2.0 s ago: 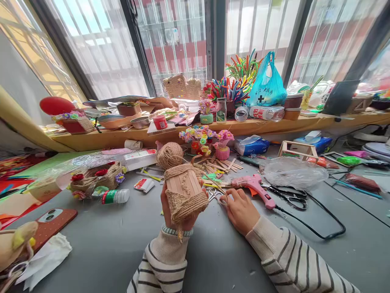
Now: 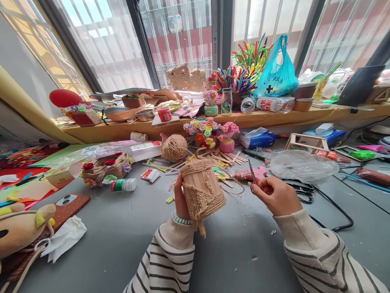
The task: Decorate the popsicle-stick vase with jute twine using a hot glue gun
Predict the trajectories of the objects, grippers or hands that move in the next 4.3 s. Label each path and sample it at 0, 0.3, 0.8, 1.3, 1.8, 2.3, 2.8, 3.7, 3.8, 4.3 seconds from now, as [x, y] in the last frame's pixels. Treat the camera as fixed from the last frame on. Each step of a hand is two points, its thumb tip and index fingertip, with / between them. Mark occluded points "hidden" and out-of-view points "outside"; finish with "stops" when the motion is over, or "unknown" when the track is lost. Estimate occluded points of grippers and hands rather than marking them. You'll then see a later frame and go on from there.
twine-wrapped popsicle-stick vase: [202, 189] [208, 195] [211, 199] [212, 199] [213, 201] stops
small silver scissors: [254, 178] [253, 190] [240, 207] [240, 205] [240, 205] [240, 209] stops
left hand: [184, 171]/[203, 166] [189, 175]/[211, 170] [193, 179]/[214, 171] [195, 180]/[220, 176] [195, 181]/[215, 173] [194, 181]/[216, 175] [190, 185]/[212, 177] [188, 185]/[209, 177] [189, 185]/[209, 177] [192, 187]/[212, 178]
right hand: [251, 184]/[259, 192] [253, 204]/[252, 217] [252, 222]/[246, 239] [253, 220]/[248, 242] [251, 219]/[248, 243] [245, 225]/[249, 233] [236, 229]/[249, 224] [236, 229]/[250, 225] [236, 229]/[249, 224] [236, 223]/[248, 222]

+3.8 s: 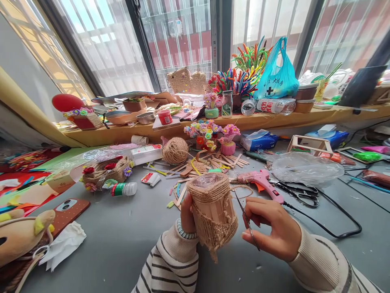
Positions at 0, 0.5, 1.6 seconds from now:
right hand: [238, 236]/[252, 231] [239, 229]/[251, 228] [235, 226]/[261, 230]

